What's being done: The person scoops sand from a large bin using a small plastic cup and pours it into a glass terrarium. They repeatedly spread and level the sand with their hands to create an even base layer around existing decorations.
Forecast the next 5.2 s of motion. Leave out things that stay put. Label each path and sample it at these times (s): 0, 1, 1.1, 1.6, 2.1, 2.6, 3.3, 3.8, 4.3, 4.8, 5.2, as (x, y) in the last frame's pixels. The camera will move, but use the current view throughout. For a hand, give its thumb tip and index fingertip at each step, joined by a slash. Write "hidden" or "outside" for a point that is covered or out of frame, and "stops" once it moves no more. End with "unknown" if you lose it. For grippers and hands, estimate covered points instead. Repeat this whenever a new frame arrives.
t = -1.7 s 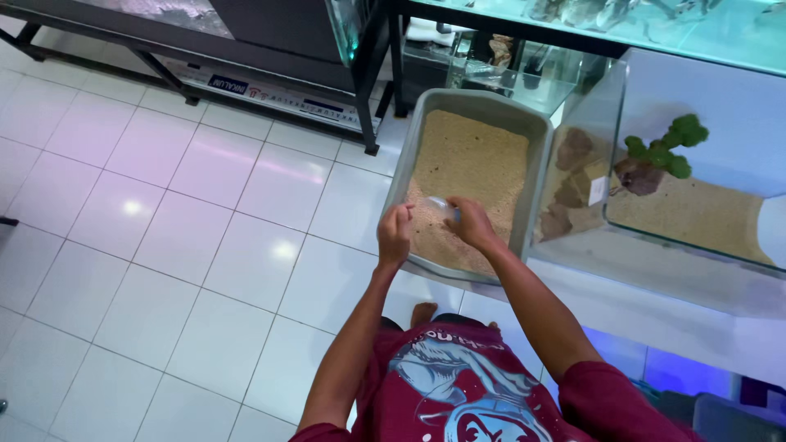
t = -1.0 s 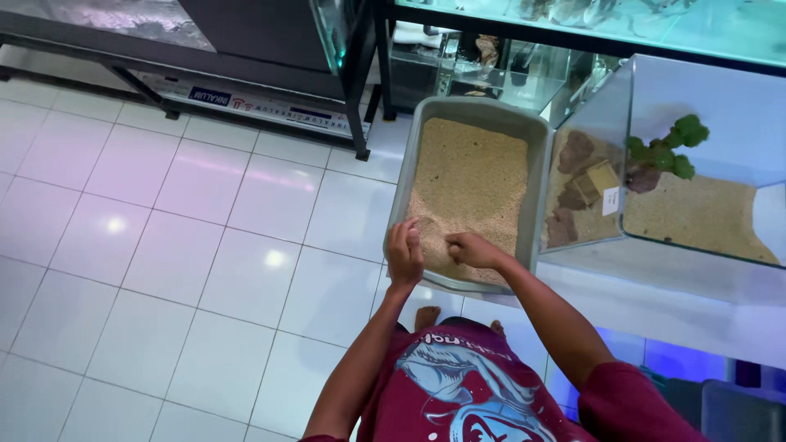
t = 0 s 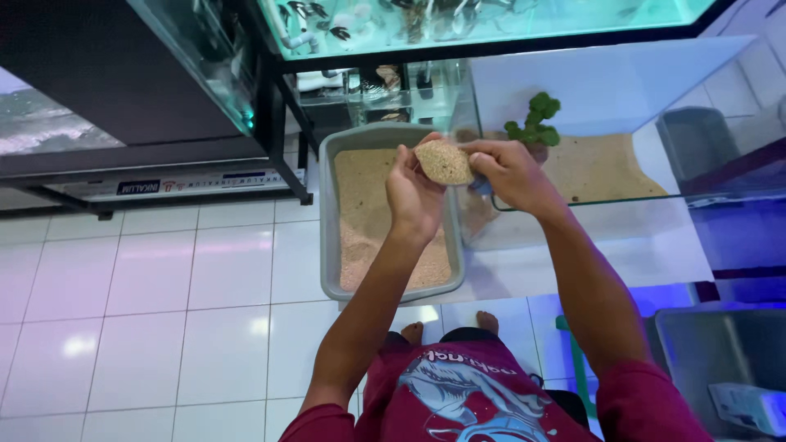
clear plastic scoop cup with blue cap: (447, 165) (711, 100) (712, 99) (687, 104) (686, 125) (682, 132) (681, 124) (677, 134) (669, 133) (664, 136) (676, 146)
left hand: (401, 147)/(434, 134) (633, 85)/(651, 95) (634, 79)/(648, 93) (649, 77)/(658, 99) (657, 88)/(641, 109) (653, 86)/(640, 107) (660, 84)/(646, 106) (665, 80)/(650, 104) stops
right hand: (473, 156)/(456, 148) (711, 128)/(731, 92) (715, 141)/(729, 109) (679, 139)/(698, 123) (683, 147)/(694, 137) (684, 150)/(691, 150) (682, 145)/(688, 145) (680, 155)/(687, 144) (673, 151)/(680, 142) (670, 160)/(676, 147) (677, 173)/(686, 167)

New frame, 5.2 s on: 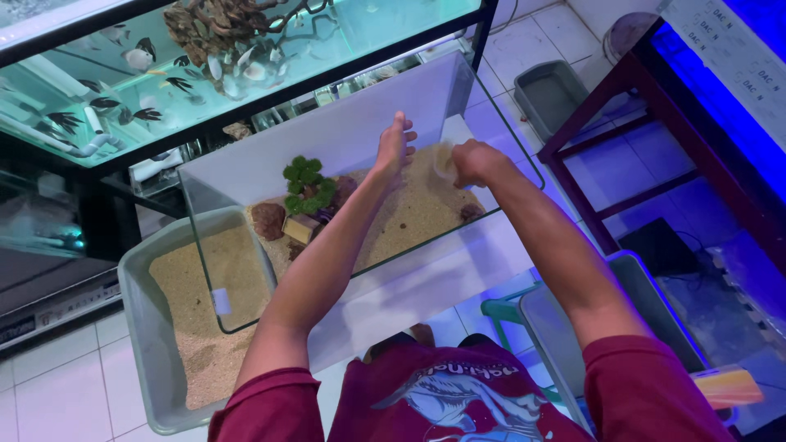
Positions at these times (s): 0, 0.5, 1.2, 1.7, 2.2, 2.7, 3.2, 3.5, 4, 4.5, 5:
clear plastic scoop cup with blue cap: (446, 162) (448, 173) (450, 175) (449, 187) (446, 196) (437, 164) (413, 163) (356, 194) (178, 304) (180, 334) (225, 380)
left hand: (399, 111)/(411, 125) (400, 112)/(412, 126) (398, 112)/(411, 125) (401, 112)/(412, 124) (409, 126)/(416, 125) (420, 131)/(422, 123) (410, 120)/(421, 137) (358, 144)/(379, 170) (126, 265)/(181, 275) (93, 347)/(130, 332) (147, 392)/(157, 374)
right hand: (455, 189)/(463, 178) (458, 191)/(462, 177) (461, 193)/(469, 183) (466, 206)/(470, 194) (467, 214)/(444, 185) (439, 181)/(431, 158) (415, 167)/(413, 154) (371, 192)/(366, 190) (185, 314)/(179, 269) (210, 343)/(181, 323) (236, 390)/(238, 379)

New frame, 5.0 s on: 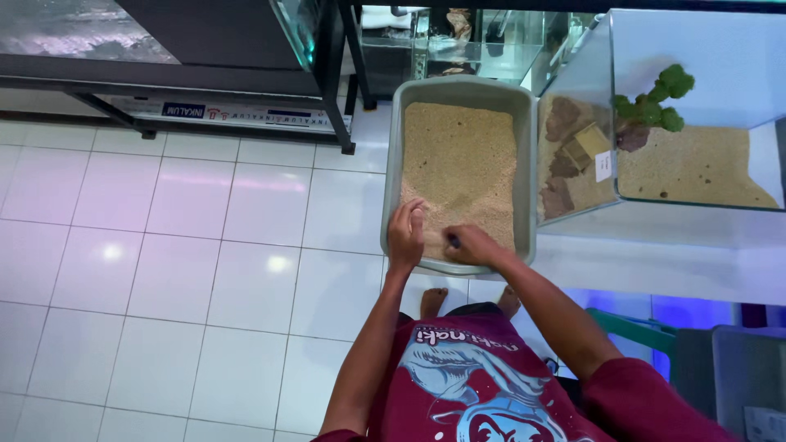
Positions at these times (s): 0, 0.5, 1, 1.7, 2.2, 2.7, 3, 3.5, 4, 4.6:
clear plastic scoop cup with blue cap: (436, 239) (439, 228) (459, 194) (580, 117) outside outside outside (775, 135) (748, 135) (757, 135)
left hand: (418, 209)/(423, 199) (406, 210)/(421, 198) (404, 162)/(439, 153) (531, 84)/(571, 73) (777, 41)/outside (784, 88)/(768, 113) outside/(780, 106) outside/(763, 103) (776, 87)/(757, 111) outside/(762, 113)
right hand: (446, 253)/(444, 244) (457, 227)/(450, 230) (490, 187)/(468, 183) (630, 105)/(594, 120) outside outside outside outside (776, 134)/(767, 134) (780, 131)/(774, 132)

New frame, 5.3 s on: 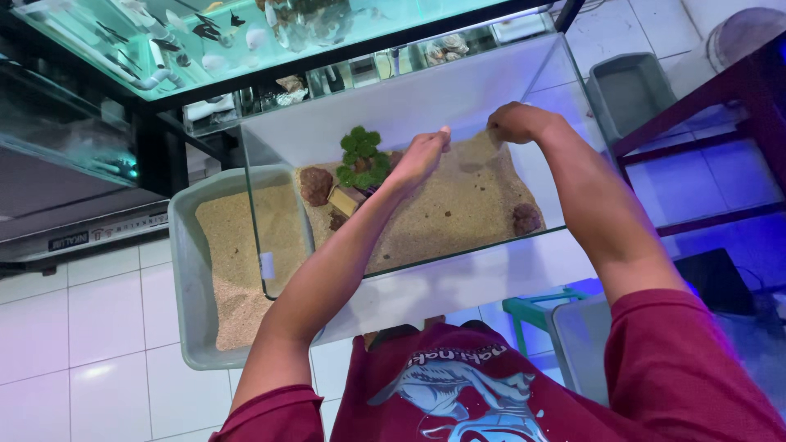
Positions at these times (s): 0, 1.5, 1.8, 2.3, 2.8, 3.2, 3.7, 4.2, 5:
clear plastic scoop cup with blue cap: (480, 147) (467, 174) (461, 184) (466, 179) (458, 194) (451, 198) (449, 194) (451, 167) (375, 217)
left hand: (446, 128)/(449, 149) (443, 124)/(449, 148) (442, 122)/(448, 147) (444, 125)/(445, 151) (446, 129)/(448, 153) (446, 128)/(452, 142) (450, 125)/(457, 139) (446, 117)/(454, 129) (345, 159)/(389, 202)
right hand: (498, 138)/(494, 136) (481, 168)/(481, 168) (482, 179)/(483, 178) (483, 178)/(486, 176) (473, 185)/(476, 181) (468, 204)/(467, 194) (468, 208)/(461, 189) (456, 158)/(462, 149) (391, 210)/(391, 207)

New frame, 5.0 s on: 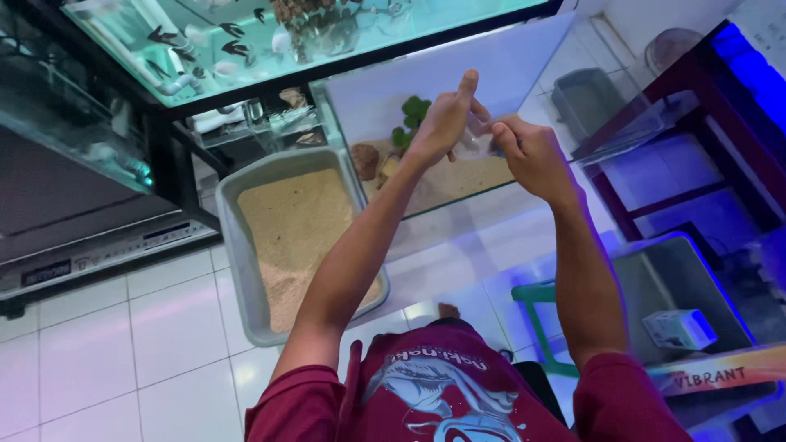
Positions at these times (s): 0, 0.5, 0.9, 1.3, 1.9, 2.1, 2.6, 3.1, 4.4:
clear plastic scoop cup with blue cap: (476, 141) (309, 229) (286, 256) (332, 229) (304, 306) (303, 310) (309, 277) (286, 222) (499, 132)
left hand: (474, 72)/(491, 124) (281, 166)/(322, 199) (249, 235)/(272, 241) (248, 305)/(260, 290) (234, 315)/(247, 295) (232, 317)/(246, 295) (203, 297)/(234, 269) (198, 214)/(249, 191) (499, 67)/(509, 97)
right hand: (498, 126)/(487, 133) (321, 225)/(321, 206) (295, 250)/(298, 242) (330, 243)/(343, 223) (308, 314)/(305, 303) (309, 309)/(311, 309) (322, 268)/(314, 271) (305, 214)/(293, 217) (516, 128)/(525, 135)

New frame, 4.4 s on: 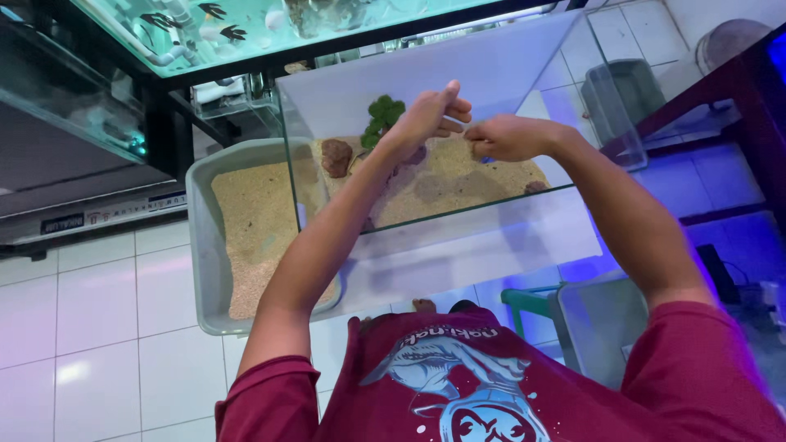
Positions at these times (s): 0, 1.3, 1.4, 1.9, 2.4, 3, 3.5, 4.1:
clear plastic scoop cup with blue cap: (458, 150) (458, 186) (468, 183) (471, 190) (485, 188) (452, 191) (447, 190) (430, 195)
left hand: (455, 81)/(471, 112) (454, 118)/(454, 146) (455, 120)/(455, 148) (454, 119)/(454, 146) (455, 121)/(456, 148) (452, 117)/(452, 143) stops
right hand: (476, 147)/(486, 156) (470, 175)/(472, 177) (479, 174)/(484, 173) (478, 178)/(475, 178) (493, 175)/(490, 173) (460, 184)/(463, 184) (456, 181)/(459, 182) (448, 193)/(451, 187)

